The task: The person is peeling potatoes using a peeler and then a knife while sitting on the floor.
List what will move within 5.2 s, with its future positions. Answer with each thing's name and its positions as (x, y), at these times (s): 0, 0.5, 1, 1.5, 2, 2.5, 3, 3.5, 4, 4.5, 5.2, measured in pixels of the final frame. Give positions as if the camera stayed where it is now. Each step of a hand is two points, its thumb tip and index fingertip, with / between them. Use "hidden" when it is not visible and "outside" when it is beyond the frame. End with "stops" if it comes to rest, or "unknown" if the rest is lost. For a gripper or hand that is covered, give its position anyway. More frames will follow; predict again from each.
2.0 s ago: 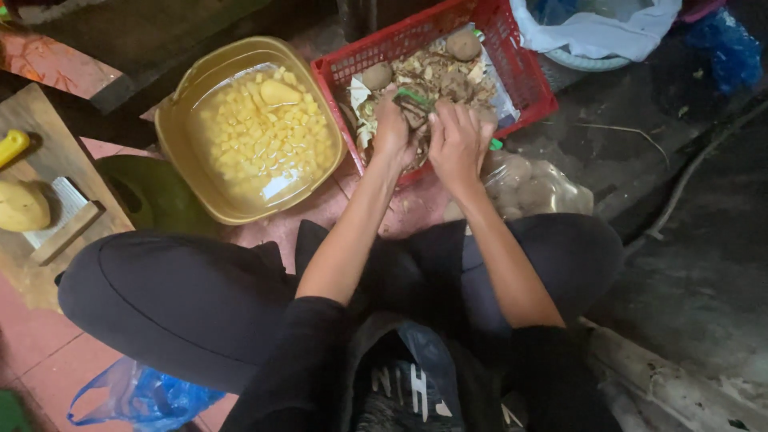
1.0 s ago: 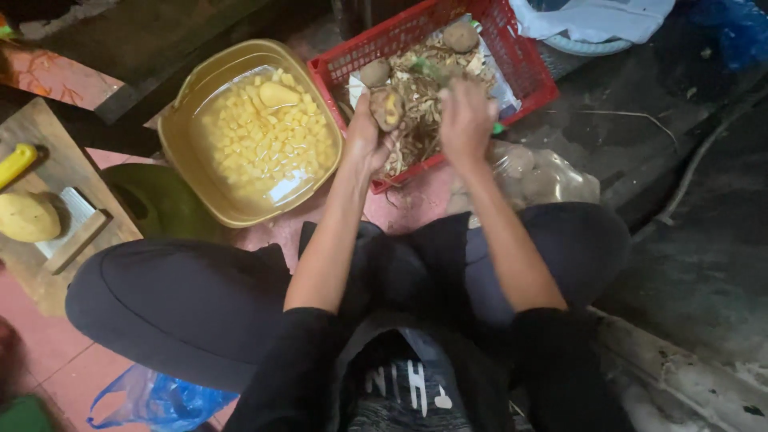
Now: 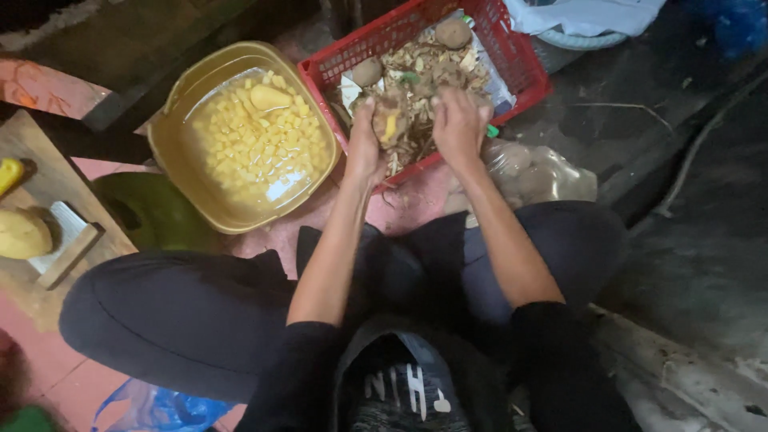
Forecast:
green vegetable peeler: (432, 94) (426, 90) (393, 125) (427, 95) (406, 103) (429, 97) (419, 98) (414, 108) (386, 127) (382, 133) (426, 95)
potato: (386, 121) (367, 107) (375, 109) (370, 105) (370, 105) (367, 114) (371, 123) (362, 126) (366, 119) (362, 125) (364, 129)
left hand: (366, 98)/(390, 96) (340, 90)/(371, 90) (352, 87)/(379, 91) (346, 86)/(375, 89) (346, 86)/(370, 90) (350, 99)/(371, 100) (351, 100)/(365, 102) (344, 101)/(360, 103) (344, 101)/(367, 110) (338, 102)/(363, 107) (342, 108)/(360, 110)
right hand: (434, 104)/(435, 96) (424, 108)/(433, 90) (391, 133)/(414, 132) (426, 104)/(441, 108) (410, 109)/(427, 114) (418, 112)/(435, 118) (412, 113)/(423, 112) (407, 115)/(422, 114) (386, 133)/(406, 133) (383, 136)/(398, 130) (417, 106)/(431, 113)

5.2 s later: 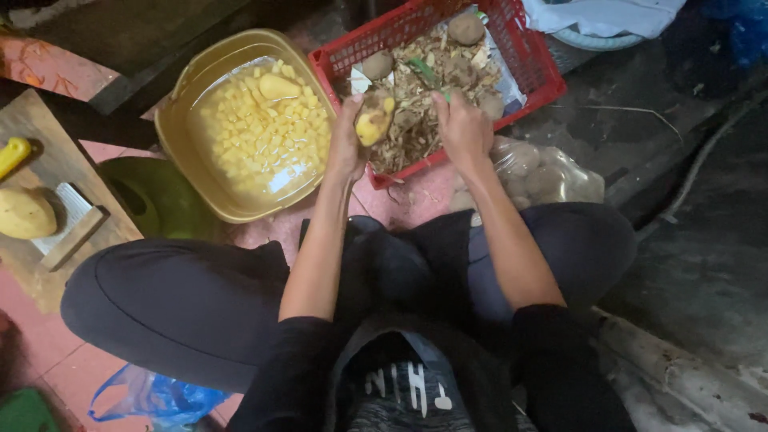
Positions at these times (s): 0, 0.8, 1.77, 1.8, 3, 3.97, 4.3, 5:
green vegetable peeler: (438, 86) (411, 98) (397, 113) (397, 113) (417, 99) (395, 111) (404, 105) (438, 82)
potato: (374, 118) (356, 116) (358, 111) (357, 111) (371, 111) (363, 103) (371, 109) (378, 114)
left hand: (354, 96)/(371, 99) (336, 96)/(356, 100) (331, 89)/(352, 88) (331, 88)/(352, 85) (350, 91)/(373, 90) (337, 86)/(360, 86) (352, 88)/(374, 92) (353, 88)/(379, 90)
right hand: (429, 97)/(443, 105) (414, 107)/(427, 112) (397, 121)/(414, 122) (397, 122)/(414, 124) (415, 108)/(432, 115) (400, 118)/(416, 118) (408, 114)/(423, 117) (431, 93)/(444, 103)

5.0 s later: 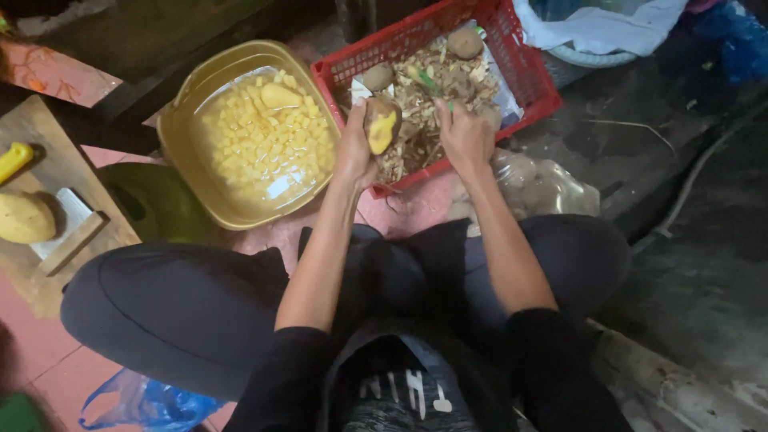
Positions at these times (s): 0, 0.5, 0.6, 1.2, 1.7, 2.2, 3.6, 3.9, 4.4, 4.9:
green vegetable peeler: (440, 95) (400, 128) (421, 119) (418, 111) (391, 129) (409, 116) (405, 118) (423, 109) (401, 128) (390, 134)
potato: (382, 125) (371, 134) (369, 136) (369, 131) (366, 136) (367, 127) (367, 126) (369, 136) stops
left hand: (358, 99)/(383, 101) (357, 121)/(362, 121) (352, 120)/(365, 119) (346, 113)/(361, 116) (344, 117)/(355, 121) (341, 111)/(372, 105) (338, 112)/(356, 122) (340, 116)/(357, 119) (343, 122)/(358, 126) (344, 115)/(355, 125)
right hand: (434, 105)/(446, 115) (402, 134)/(418, 138) (424, 128)/(439, 135) (413, 119)/(426, 125) (396, 129)/(412, 130) (410, 124)/(424, 126) (409, 125)/(421, 130) (417, 119)/(429, 126) (402, 133)/(417, 135) (401, 135)/(415, 135)

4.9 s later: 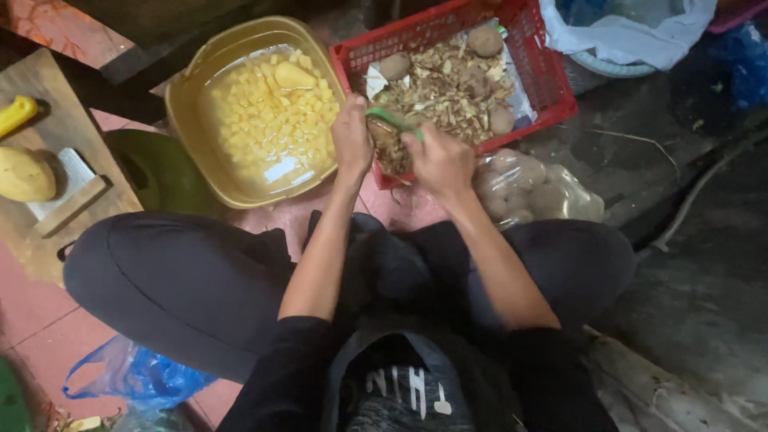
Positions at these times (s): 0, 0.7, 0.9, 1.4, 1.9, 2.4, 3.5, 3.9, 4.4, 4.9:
green vegetable peeler: (404, 126) (425, 113) (419, 115) (403, 129) (431, 108) (416, 116) (450, 101) (431, 122) (407, 118) (437, 105)
potato: (382, 131) (375, 121) (374, 116) (373, 116) (377, 108) (375, 117) (381, 118) (396, 98) (381, 103) (393, 108)
left hand: (360, 102)/(369, 114) (346, 98)/(364, 104) (350, 97)/(371, 90) (348, 98)/(369, 99) (354, 94)/(380, 94) (358, 101)/(380, 106) (361, 102)/(379, 96) (385, 91)/(375, 84) (357, 86)/(367, 88) (368, 89)/(383, 88)
right hand: (416, 128)/(430, 130) (425, 121)/(438, 127) (422, 124)/(433, 129) (404, 134)/(423, 138) (433, 115)/(446, 124) (418, 125)/(437, 134) (445, 111)/(460, 120) (407, 128)/(415, 120) (410, 124)/(426, 127) (440, 113)/(449, 117)

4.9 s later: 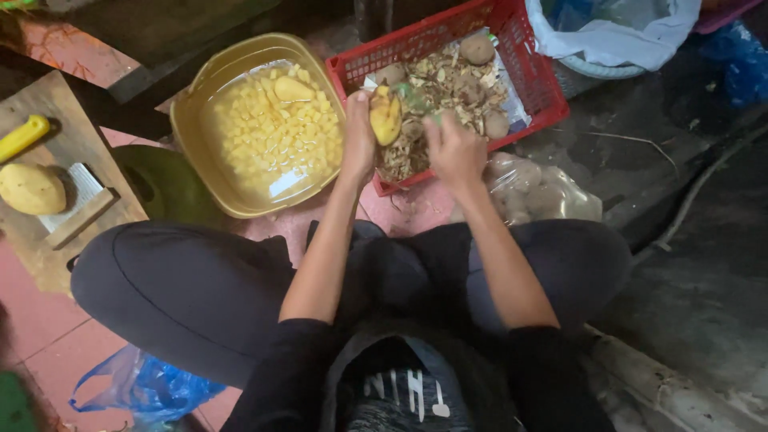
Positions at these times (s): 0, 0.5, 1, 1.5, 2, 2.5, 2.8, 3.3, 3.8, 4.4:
green vegetable peeler: (427, 110) (439, 100) (414, 116) (438, 104) (402, 132) (412, 119) (408, 117) (424, 110) (427, 106) (416, 112)
potato: (385, 115) (392, 117) (376, 121) (379, 118) (377, 119) (373, 123) (374, 125) (379, 132) (380, 132) (371, 128)
left hand: (360, 97)/(375, 96) (371, 97)/(390, 97) (356, 96)/(374, 99) (357, 96)/(383, 100) (358, 100)/(377, 104) (348, 99)/(378, 105) (354, 106)/(370, 108) (365, 108)/(389, 117) (363, 109)/(383, 115) (352, 109)/(368, 112)
right hand: (430, 118)/(440, 122) (438, 112)/(448, 118) (428, 117)/(440, 126) (440, 113)/(448, 120) (401, 138)/(419, 142) (420, 123)/(432, 131) (409, 128)/(426, 132) (424, 123)/(435, 129) stops

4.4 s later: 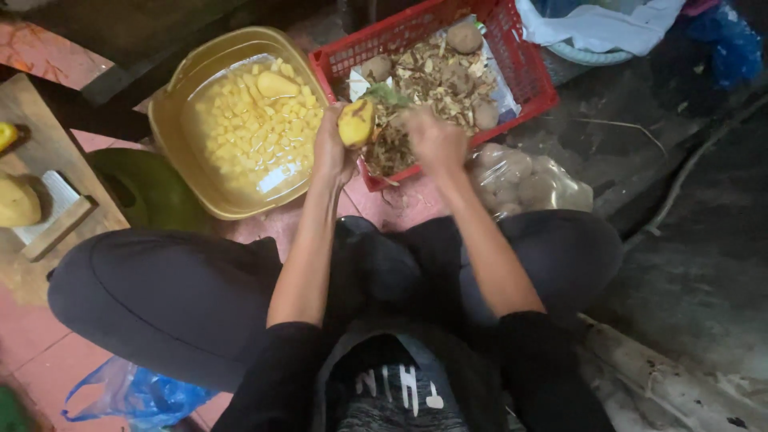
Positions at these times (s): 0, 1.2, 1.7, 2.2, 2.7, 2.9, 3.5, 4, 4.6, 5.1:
green vegetable peeler: (402, 104) (438, 94) (500, 99) (568, 85) (548, 93) (503, 93) (428, 104) (407, 113) (416, 110) (447, 90)
potato: (356, 122) (388, 112) (465, 95) (523, 83) (503, 97) (472, 95) (373, 94) (381, 102) (386, 111) (380, 102)
left hand: (335, 103)/(352, 105) (368, 92)/(387, 94) (474, 97)/(467, 85) (462, 50)/(466, 51) (393, 57)/(409, 65) (437, 89)/(470, 116) (343, 67)/(372, 68) (355, 78)/(377, 87) (366, 81)/(387, 89) (353, 73)/(387, 84)
right hand: (406, 114)/(420, 120) (434, 109)/(447, 115) (485, 86)/(474, 96) (561, 65)/(535, 72) (524, 76)/(516, 85) (461, 98)/(489, 78) (432, 114)/(439, 106) (413, 117)/(424, 121) (414, 118)/(426, 121) (443, 100)/(451, 97)

